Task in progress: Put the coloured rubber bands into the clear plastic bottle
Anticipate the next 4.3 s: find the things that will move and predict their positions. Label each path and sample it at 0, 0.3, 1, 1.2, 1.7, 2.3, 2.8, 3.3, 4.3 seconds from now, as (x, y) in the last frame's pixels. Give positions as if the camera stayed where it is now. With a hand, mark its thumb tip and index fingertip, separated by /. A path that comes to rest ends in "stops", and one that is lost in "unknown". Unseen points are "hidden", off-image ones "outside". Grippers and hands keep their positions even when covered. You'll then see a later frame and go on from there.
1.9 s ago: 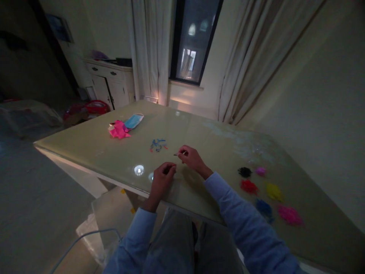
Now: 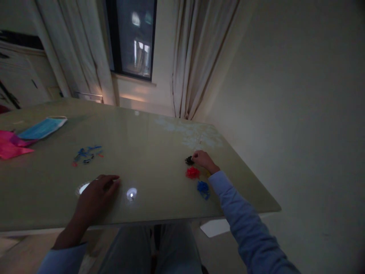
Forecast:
left hand: (118, 180)/(119, 179) (118, 181)/(119, 180) (89, 166)/(93, 162) (79, 164)/(84, 161) (82, 160)/(87, 162) (79, 159)/(83, 158) (76, 163)/(82, 164) (81, 161)/(88, 156) (79, 158)/(88, 160)
right hand: (193, 159)/(192, 161) (185, 162)/(184, 164) (156, 184)/(154, 186) stops

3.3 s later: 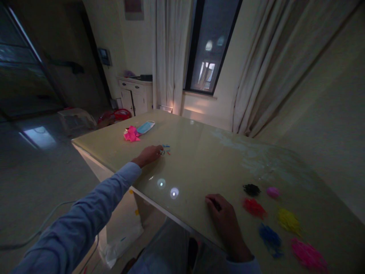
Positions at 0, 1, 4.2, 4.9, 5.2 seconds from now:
left hand: (159, 154)/(162, 152) (158, 152)/(162, 155) (239, 204)/(240, 206) (185, 188)/(184, 187) (185, 186)/(183, 187)

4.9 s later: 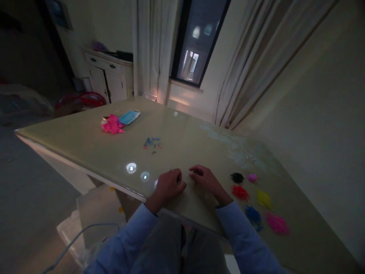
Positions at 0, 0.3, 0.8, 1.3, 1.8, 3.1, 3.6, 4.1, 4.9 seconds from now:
black rubber band: (154, 152) (154, 152) (154, 152) (199, 150) (264, 199) (244, 174) hidden hidden hidden
left hand: (180, 182)/(179, 182) (180, 181)/(178, 181) (180, 178)/(177, 178) (179, 174)/(176, 175) (180, 172)/(174, 173) (182, 180)/(177, 180) (181, 179)/(178, 180) (178, 176)/(176, 178) (146, 147)/(145, 148)
right hand: (190, 173)/(188, 171) (162, 156)/(161, 154) (157, 151)/(157, 153) (199, 153)/(199, 150) (272, 201)/(260, 195) (245, 178)/(241, 173) (235, 181)/(232, 177) (196, 186)/(193, 184) (197, 185)/(196, 185)

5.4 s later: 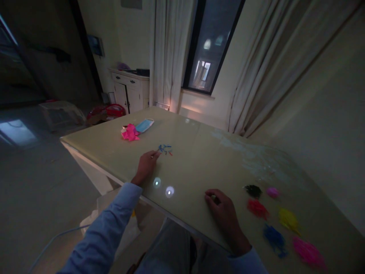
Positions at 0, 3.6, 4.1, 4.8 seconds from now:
left hand: (159, 153)/(160, 155) (237, 190)/(237, 191) (189, 179)/(188, 180) (187, 177)/(187, 179)

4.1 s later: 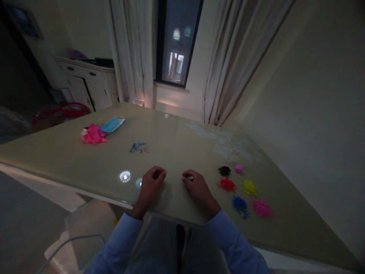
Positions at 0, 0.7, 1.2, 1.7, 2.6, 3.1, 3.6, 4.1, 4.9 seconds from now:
black rubber band: (141, 151) (141, 151) (145, 150) (188, 158) (234, 169) (230, 169) hidden hidden hidden
left hand: (165, 172)/(165, 174) (163, 171)/(164, 173) (163, 171)/(163, 172) (162, 171)/(160, 172) (164, 172)/(160, 172) (164, 172)/(160, 173) (164, 173)/(161, 173) (164, 172)/(163, 173) (148, 151)/(147, 153)
right hand: (183, 178)/(180, 176) (142, 153)/(141, 154) (146, 150)/(145, 152) (190, 160)/(187, 161) (233, 170)/(232, 173) (231, 171)/(228, 170) (224, 174)/(222, 175) (187, 186)/(184, 187) (188, 186)/(185, 189)

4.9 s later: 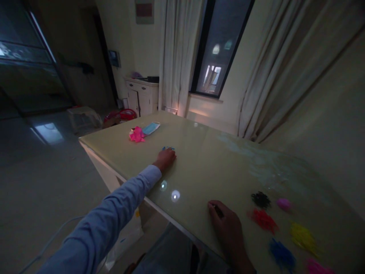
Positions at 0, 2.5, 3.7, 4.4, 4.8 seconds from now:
blue rubber band: hidden hidden (162, 154) (177, 156) (234, 186)
left hand: (175, 156)/(174, 158) (223, 199)/(225, 201) (178, 179)/(182, 179) (178, 181)/(181, 180) (182, 183)/(182, 181)

